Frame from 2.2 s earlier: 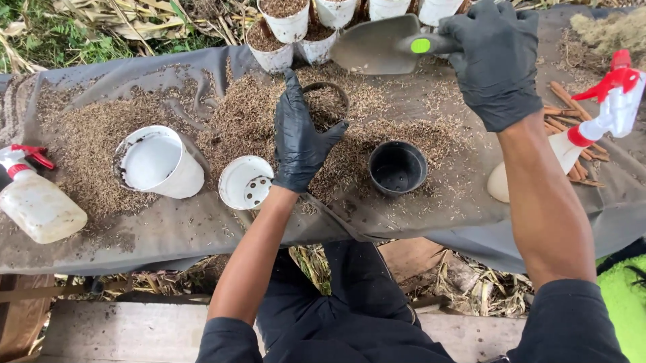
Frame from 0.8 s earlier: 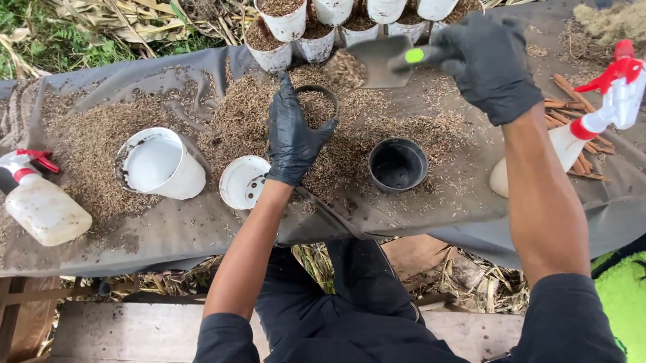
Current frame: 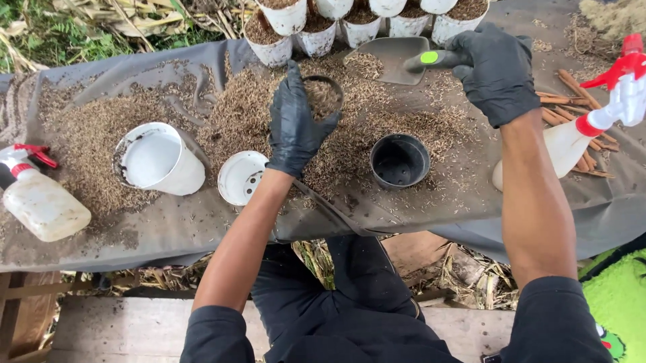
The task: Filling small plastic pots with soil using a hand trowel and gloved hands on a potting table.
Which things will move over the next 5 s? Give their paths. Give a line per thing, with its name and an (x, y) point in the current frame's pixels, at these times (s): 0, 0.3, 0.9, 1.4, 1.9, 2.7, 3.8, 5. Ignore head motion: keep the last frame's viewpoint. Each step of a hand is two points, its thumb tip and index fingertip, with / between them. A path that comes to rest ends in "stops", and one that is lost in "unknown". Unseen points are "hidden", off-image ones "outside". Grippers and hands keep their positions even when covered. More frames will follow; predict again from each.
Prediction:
hand trowel with green-dotted handle: (414, 61) (412, 75) (410, 82) (415, 80) (414, 69) (353, 100) (422, 49) (459, 97)
small black plastic pot: (318, 100) (321, 101) (347, 177) stops
small black plastic pot: (399, 161) (399, 161) (399, 161) (399, 161) (399, 161) (399, 161) (338, 76) (298, 88)
left hand: (338, 102)/(288, 62) (341, 113)/(288, 71) (366, 192)/(321, 142) (368, 196)/(326, 153) (321, 105)/(290, 78) (331, 53)/(327, 53) (354, 99)/(312, 36) (316, 102)/(269, 62)
right hand: (455, 71)/(452, 47) (455, 78)/(445, 68) (455, 86)/(441, 75) (452, 87)/(444, 70) (462, 58)/(453, 63) (379, 97)/(375, 100) (459, 55)/(453, 48) (492, 81)/(494, 85)

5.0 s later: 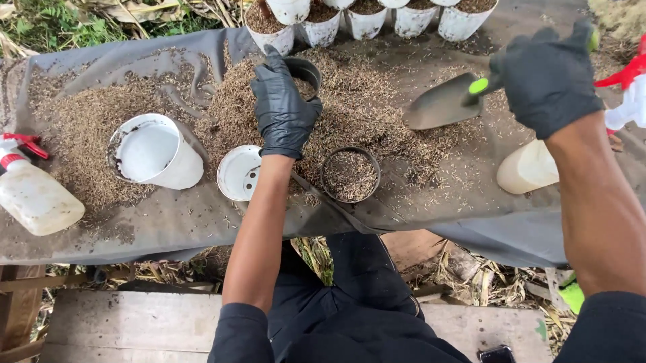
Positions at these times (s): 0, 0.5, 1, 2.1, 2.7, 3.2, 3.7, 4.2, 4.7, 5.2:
hand trowel with green-dotted handle: (464, 94) (376, 127) (394, 102) (409, 19) (395, 100) (417, 70) (416, 41) (417, 86) (423, 90) (423, 91)
small black plastic pot: (299, 81) (330, 85) (299, 75) (319, 73) (315, 87) (315, 86) (326, 76) (334, 83) (371, 93) (384, 106)
left hand: (317, 96)/(269, 52) (348, 100)/(296, 55) (318, 90)/(268, 48) (343, 93)/(292, 45) (332, 106)/(286, 56) (335, 107)/(284, 54) (344, 92)/(299, 46) (347, 103)/(309, 51) (377, 122)/(348, 52) (393, 140)/(369, 75)
right hand: (500, 78)/(502, 82) (392, 127)/(400, 137) (422, 102)/(422, 105) (477, 14)/(473, 24) (420, 89)/(425, 97) (459, 69)/(452, 54) (472, 50)/(463, 26) (447, 87)/(444, 88) (455, 101)/(453, 98) (456, 103)/(456, 103)

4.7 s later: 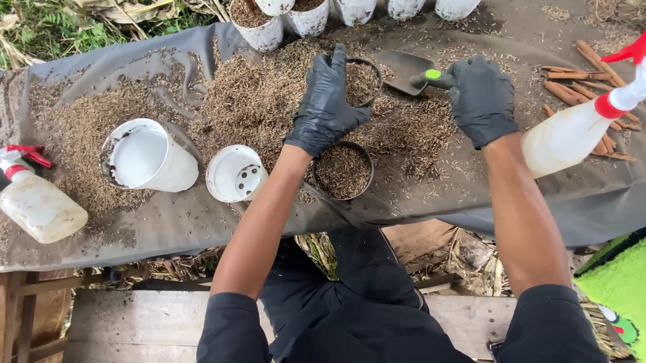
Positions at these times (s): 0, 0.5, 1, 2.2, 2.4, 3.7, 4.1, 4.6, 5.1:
hand trowel with green-dotted handle: (421, 75) (421, 76) (439, 54) (466, 65) (477, 99) (382, 118) (427, 85) (458, 88) (477, 72)
small black plastic pot: (342, 171) (342, 171) (342, 171) (330, 163) (310, 166) (309, 134) (316, 122) (379, 146) (440, 113)
small black plastic pot: (359, 83) (376, 95) (363, 95) stops
left hand: (373, 111)/(337, 39) (391, 130)/(363, 62) (385, 112)/(333, 51) (360, 181)/(313, 126) (340, 177)/(292, 131) (337, 138)/(265, 105) (337, 133)/(288, 99) (397, 167)/(360, 112) (446, 130)/(420, 86)
right hand: (455, 84)/(453, 82) (457, 87)/(456, 86) (488, 69)/(491, 47) (515, 69)/(518, 66) (523, 122)/(531, 130) (422, 135)/(427, 114) (468, 117)/(474, 85) (488, 128)/(503, 97) (497, 120)/(512, 88)

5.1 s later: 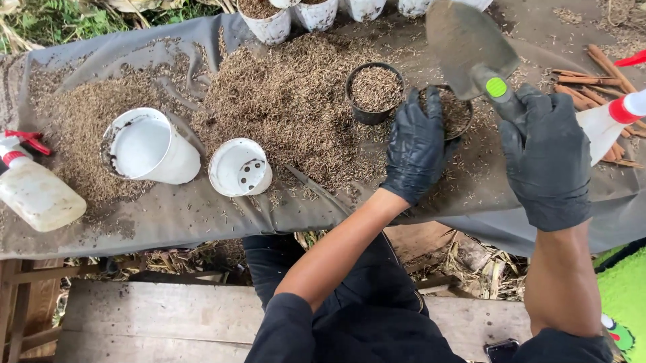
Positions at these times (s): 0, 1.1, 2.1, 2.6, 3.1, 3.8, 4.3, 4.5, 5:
hand trowel with green-dotted handle: (487, 73) (323, 147) (370, 89) (297, 82) (431, 189) (332, 144) (375, 128) (337, 96) (368, 91)
small black plastic pot: (446, 113) (401, 127) stops
small white pot with drainage holes: (240, 167) (248, 166) (280, 114) (281, 116) (239, 75) (258, 84) (263, 106) (274, 111) (240, 98)
left hand: (451, 131)/(428, 85) (273, 177)/(212, 140) (309, 130)/(229, 89) (309, 129)/(236, 94) (263, 83)/(200, 52) (287, 102)/(222, 55) (291, 122)/(221, 79) (304, 118)/(229, 84) (248, 96)/(195, 64)
right hand: (505, 122)/(522, 89) (348, 174)/(352, 160) (418, 102)/(411, 82) (331, 53)/(353, 68) (506, 223)/(461, 198) (361, 159)/(357, 142) (418, 149)/(414, 126) (373, 106)/(377, 92) (406, 99)/(434, 97)

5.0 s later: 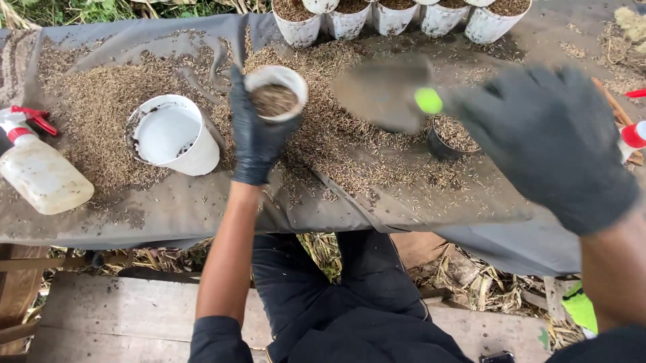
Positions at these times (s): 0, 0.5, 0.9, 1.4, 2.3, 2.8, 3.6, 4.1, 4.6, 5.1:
hand trowel with green-dotted handle: (412, 98) (367, 175) (334, 156) (386, 133) (423, 152) (369, 157) (362, 91) (423, 103) (428, 178) (380, 151)
small white pot with drainage holes: (276, 95) (274, 91) (298, 93) (277, 103) (266, 84) (304, 90) (303, 98) (295, 95) (280, 76) (293, 78)
left hand: (285, 94)/(238, 57) (295, 109)/(248, 58) (320, 119)/(268, 63) (300, 118)/(241, 74) (287, 99)/(228, 55) (320, 114)/(268, 48) (322, 119)/(272, 66) (313, 115)/(264, 65) (302, 92)/(252, 53) (330, 92)/(252, 15)
right hand: (449, 108)/(476, 109) (399, 217)/(389, 193) (352, 180)/(363, 165) (425, 150)/(426, 137) (494, 180)/(464, 161) (403, 180)/(403, 164) (388, 104)/(410, 103) (461, 131)/(475, 124) (451, 230)/(460, 192) (409, 177)/(415, 170)

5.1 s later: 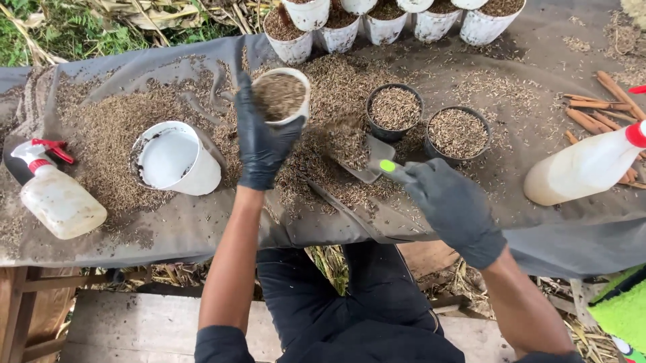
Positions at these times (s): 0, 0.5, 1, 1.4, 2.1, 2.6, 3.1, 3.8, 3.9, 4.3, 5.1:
hand trowel with green-dotted handle: (376, 160) (442, 109) (457, 98) (473, 98) (500, 100) (412, 215) (337, 168) (518, 148) (521, 155) (540, 154) (344, 91)
small white pot with drainage holes: (281, 97) (273, 112) (280, 117) (285, 117) (298, 122) (274, 78) (278, 109) (269, 123) (271, 124) (285, 128) (299, 135)
left hand: (319, 107)/(236, 41) (295, 126)/(236, 90) (301, 133)/(246, 93) (306, 132)/(250, 92) (318, 141)/(267, 97) (294, 93)/(242, 42) (304, 128)/(235, 79) (291, 135)/(232, 101) (290, 139)/(235, 104) (305, 142)/(251, 106) (320, 151)/(266, 112)
right hand: (406, 185)/(413, 177) (478, 132)/(489, 114) (499, 119)/(505, 101) (513, 121)/(523, 101) (547, 130)/(552, 109) (459, 247)/(449, 224) (372, 209)/(378, 190) (570, 186)/(574, 157) (571, 193)/(575, 162) (597, 192)/(599, 165) (361, 98)/(372, 88)

